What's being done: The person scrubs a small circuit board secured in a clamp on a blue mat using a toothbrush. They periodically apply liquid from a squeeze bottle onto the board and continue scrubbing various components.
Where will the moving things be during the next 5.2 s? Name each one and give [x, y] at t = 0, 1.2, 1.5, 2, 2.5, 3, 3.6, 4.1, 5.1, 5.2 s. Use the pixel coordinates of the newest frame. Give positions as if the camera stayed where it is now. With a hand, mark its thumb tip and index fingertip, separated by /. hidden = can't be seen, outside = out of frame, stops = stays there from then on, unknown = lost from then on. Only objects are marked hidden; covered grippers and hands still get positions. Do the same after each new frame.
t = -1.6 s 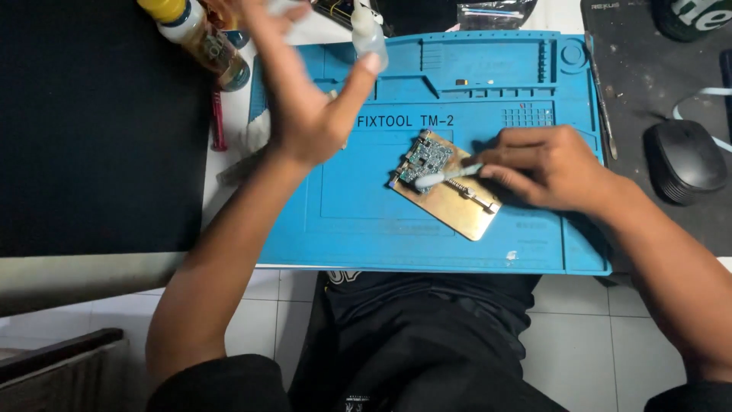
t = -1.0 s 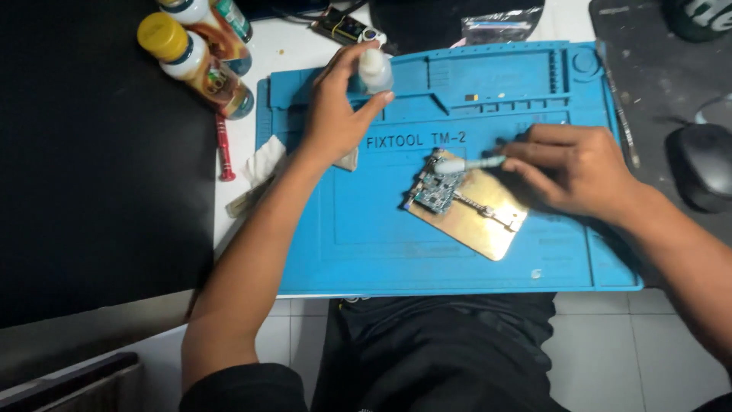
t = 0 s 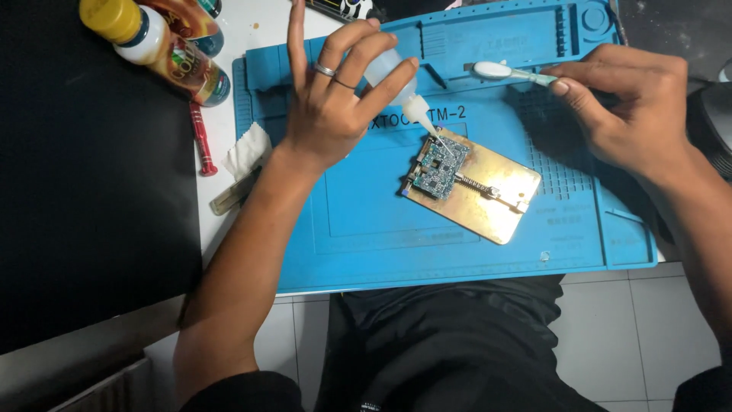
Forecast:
pale green and white toothbrush: [533, 78] [528, 86] [519, 98] [482, 149] [497, 136] [482, 173] [520, 93] [486, 125] [469, 162] [467, 161]
small translucent squeeze bottle: [393, 80] [381, 80] [382, 76] [354, 36] stops
left hand: [396, 61]/[417, 59] [392, 65]/[407, 69] [379, 54]/[405, 59] [368, 57]/[347, 15] [366, 56]/[342, 14] [364, 54]/[338, 16] [341, 83]/[302, 22] [406, 221]/[446, 119] [411, 214]/[457, 135] [409, 217]/[458, 133]
right hand: [555, 79]/[549, 72] [553, 87]/[546, 80] [541, 99]/[535, 88] [507, 152]/[498, 143] [516, 147]/[508, 136] [507, 171]/[490, 158] [537, 102]/[537, 90] [508, 131]/[518, 113] [476, 120]/[506, 135] [475, 119]/[493, 130]

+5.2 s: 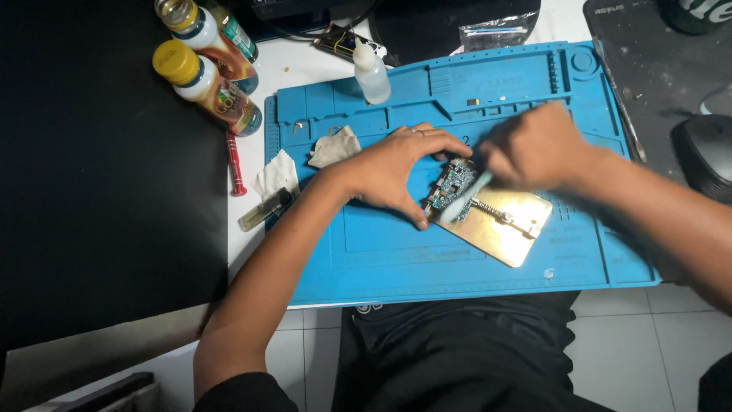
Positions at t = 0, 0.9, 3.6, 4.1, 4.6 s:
pale green and white toothbrush: [480, 183] [510, 143] [503, 166] [508, 162] [516, 150]
right hand: [487, 144]/[504, 154] [520, 115]/[535, 128] [508, 130]/[546, 140] [513, 131]/[557, 143] [524, 122]/[545, 133]

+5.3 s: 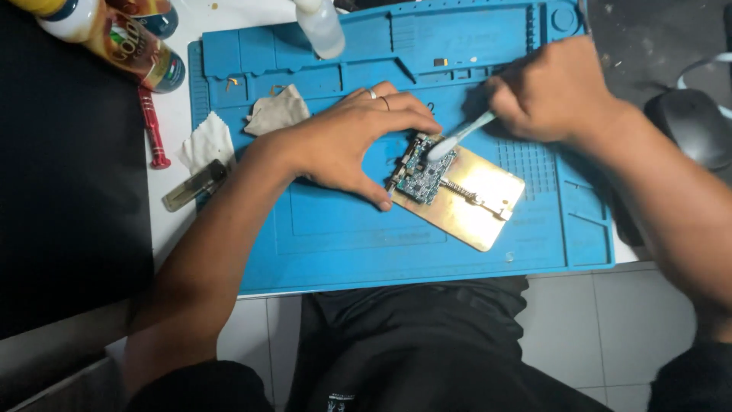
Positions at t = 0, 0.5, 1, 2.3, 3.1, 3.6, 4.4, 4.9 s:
pale green and white toothbrush: [477, 124] [457, 146] [435, 177] [439, 160] [437, 173] [462, 137] [446, 144] [473, 119]
right hand: [482, 97]/[502, 103] [470, 113]/[498, 126] [449, 129]/[475, 141] [450, 115]/[489, 134] [447, 131]/[483, 146] [474, 103]/[479, 111] [456, 110]/[483, 127] [485, 87]/[517, 106]

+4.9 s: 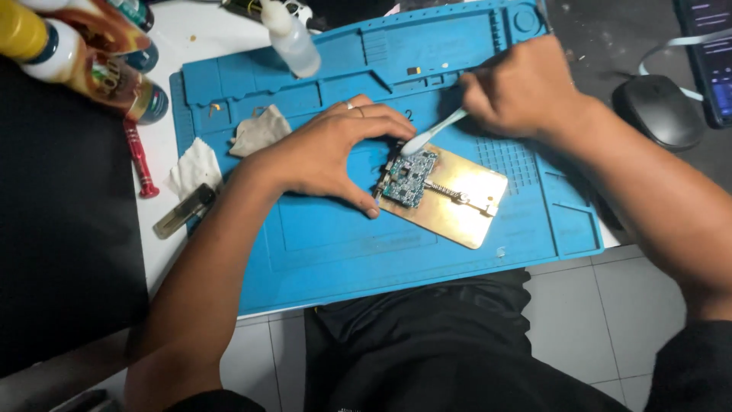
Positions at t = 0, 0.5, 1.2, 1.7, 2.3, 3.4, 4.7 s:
pale green and white toothbrush: [452, 119] [447, 133] [460, 113] [461, 114] [427, 163] [453, 123] [437, 154]
right hand: [459, 87]/[493, 102] [457, 96]/[486, 112] [469, 79]/[504, 94] [468, 78]/[504, 93] [434, 115]/[458, 122] [462, 86]/[495, 101] [445, 111]/[467, 116]

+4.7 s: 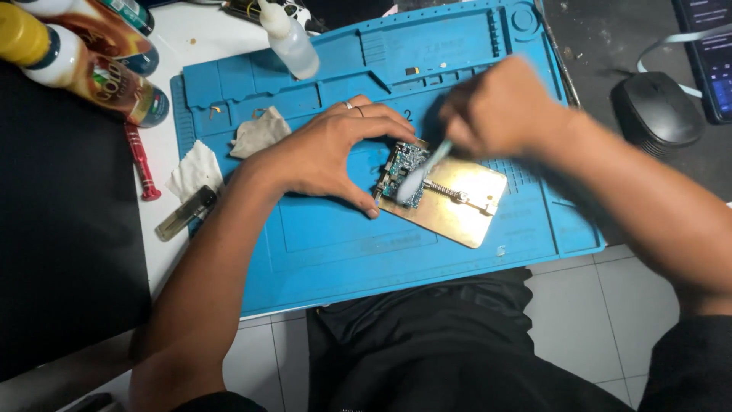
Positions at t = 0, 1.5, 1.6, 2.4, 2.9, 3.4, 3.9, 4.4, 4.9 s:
pale green and white toothbrush: [438, 153] [463, 119] [445, 156] [447, 144] [431, 168] [433, 160] [445, 136] [457, 118] [458, 116]
right hand: [446, 110]/[468, 115] [477, 86]/[480, 81] [460, 111]/[461, 108] [462, 101]/[469, 99] [437, 116]/[440, 119] [440, 116]/[443, 115] [456, 97]/[462, 96] [469, 84]/[479, 82] [472, 81]/[478, 80]

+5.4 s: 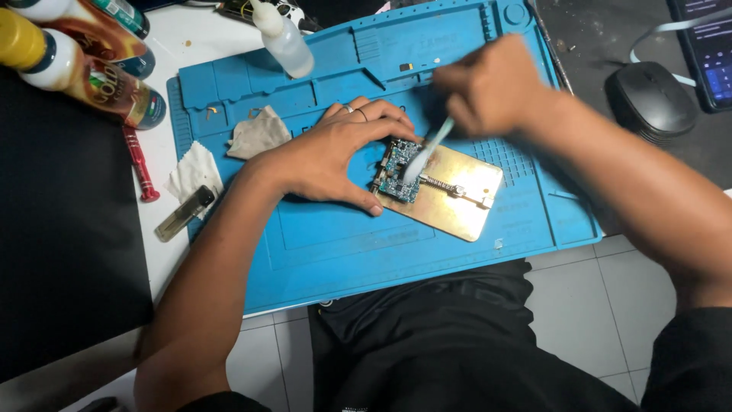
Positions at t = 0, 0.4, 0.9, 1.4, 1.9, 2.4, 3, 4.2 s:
pale green and white toothbrush: [439, 136] [444, 122] [432, 149] [427, 163] [434, 131] [444, 101] [425, 147] [433, 138]
left hand: [381, 215]/[415, 144] [381, 215]/[415, 144] [380, 217]/[415, 143] [380, 217]/[412, 143] [381, 218]/[416, 142] [381, 218]/[417, 114] [379, 217]/[412, 114] [380, 219]/[413, 118]
right hand: [451, 96]/[456, 92] [457, 83]/[464, 83] [443, 102]/[446, 103] [433, 116]/[433, 115] [439, 97]/[445, 94] [457, 73]/[466, 69] [441, 104]/[447, 99] [448, 102]/[448, 92]

